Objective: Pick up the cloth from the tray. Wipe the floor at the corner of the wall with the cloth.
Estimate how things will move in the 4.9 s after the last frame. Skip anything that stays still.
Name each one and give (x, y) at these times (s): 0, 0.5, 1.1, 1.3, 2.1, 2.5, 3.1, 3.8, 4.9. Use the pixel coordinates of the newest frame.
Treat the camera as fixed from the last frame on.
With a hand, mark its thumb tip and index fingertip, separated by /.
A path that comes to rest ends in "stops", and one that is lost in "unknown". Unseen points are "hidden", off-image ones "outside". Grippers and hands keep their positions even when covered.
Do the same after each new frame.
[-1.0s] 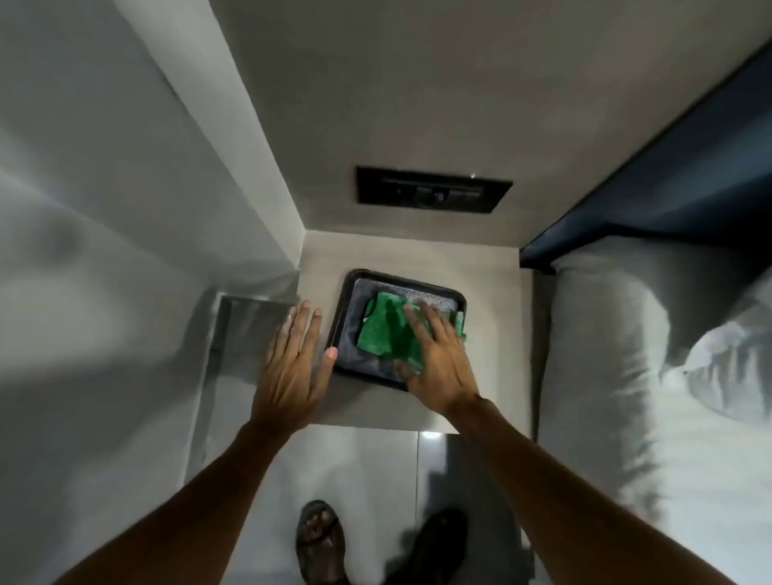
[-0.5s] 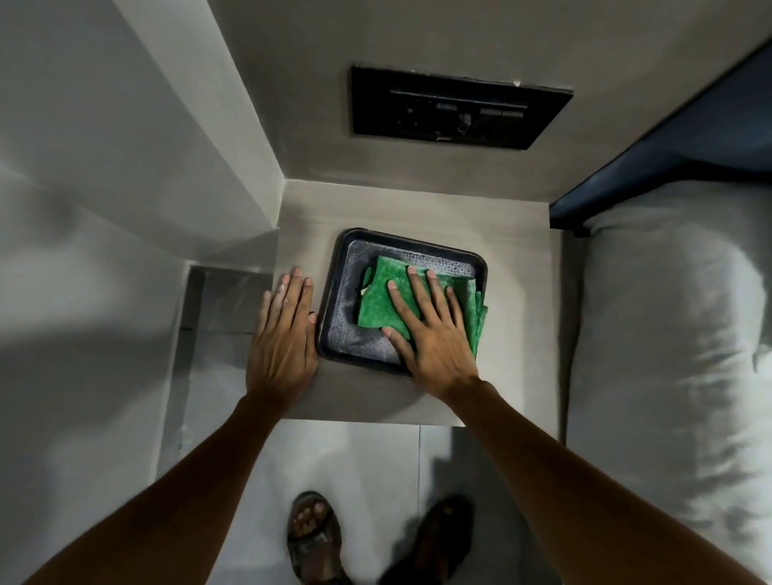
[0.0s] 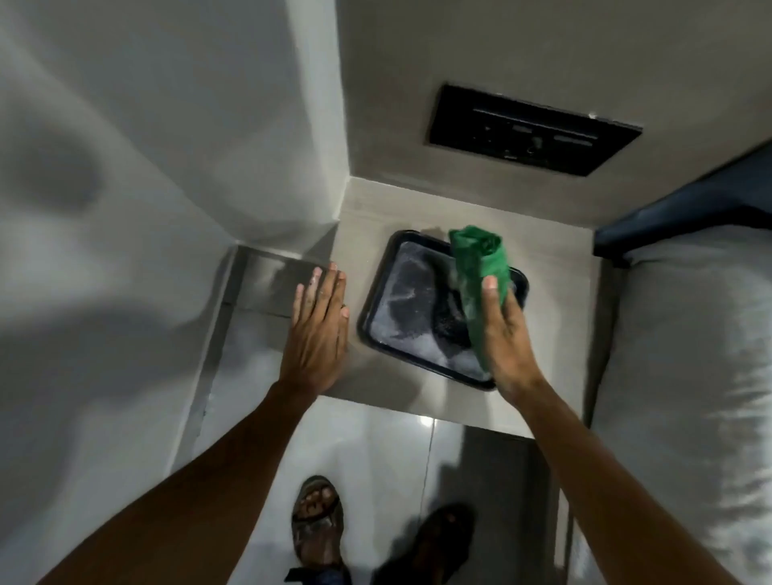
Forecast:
green cloth: (481, 287) (218, 371) (210, 399) (223, 418) (227, 398) (218, 428) (222, 417) (223, 418) (216, 433)
left hand: (339, 308)/(335, 274) (199, 436)/(179, 407) (216, 477)/(193, 472) (214, 489)/(199, 488) (222, 491)/(194, 487) stops
right hand: (483, 283)/(476, 268) (227, 365)/(210, 358) (213, 414)/(198, 399) (227, 452)/(210, 433) (224, 422)/(217, 406) (218, 459)/(203, 442) (219, 445)/(208, 428) (220, 444)/(209, 427) (215, 459)/(197, 440)

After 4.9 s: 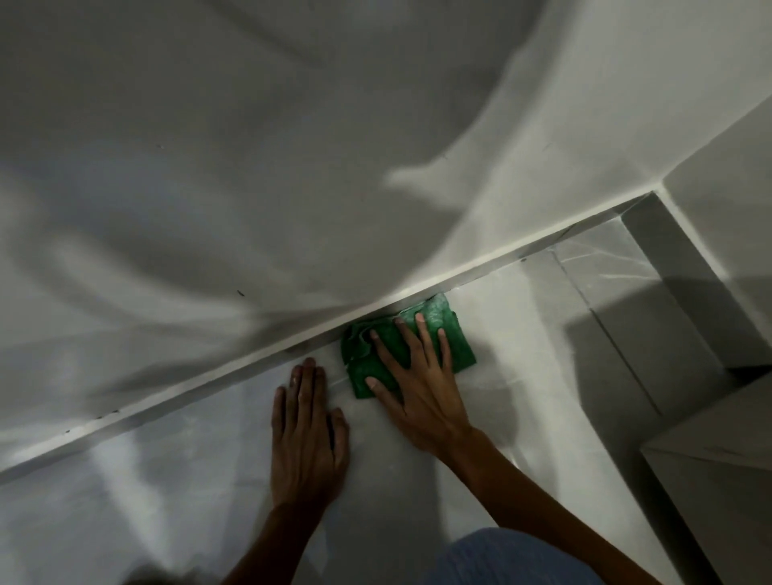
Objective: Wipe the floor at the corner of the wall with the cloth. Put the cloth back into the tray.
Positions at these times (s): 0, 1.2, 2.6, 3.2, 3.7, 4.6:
green cloth: (407, 346) (401, 346) (457, 326) (396, 349) (414, 431) hidden
left hand: (332, 411)/(313, 370) (334, 412)/(314, 369) (340, 420)/(300, 373) (329, 433)/(302, 371) (331, 469)/(321, 392) unknown
right hand: (374, 372)/(379, 328) (365, 382)/(364, 341) (414, 348)/(424, 310) (371, 389)/(367, 341) (421, 433)/(400, 433) unknown

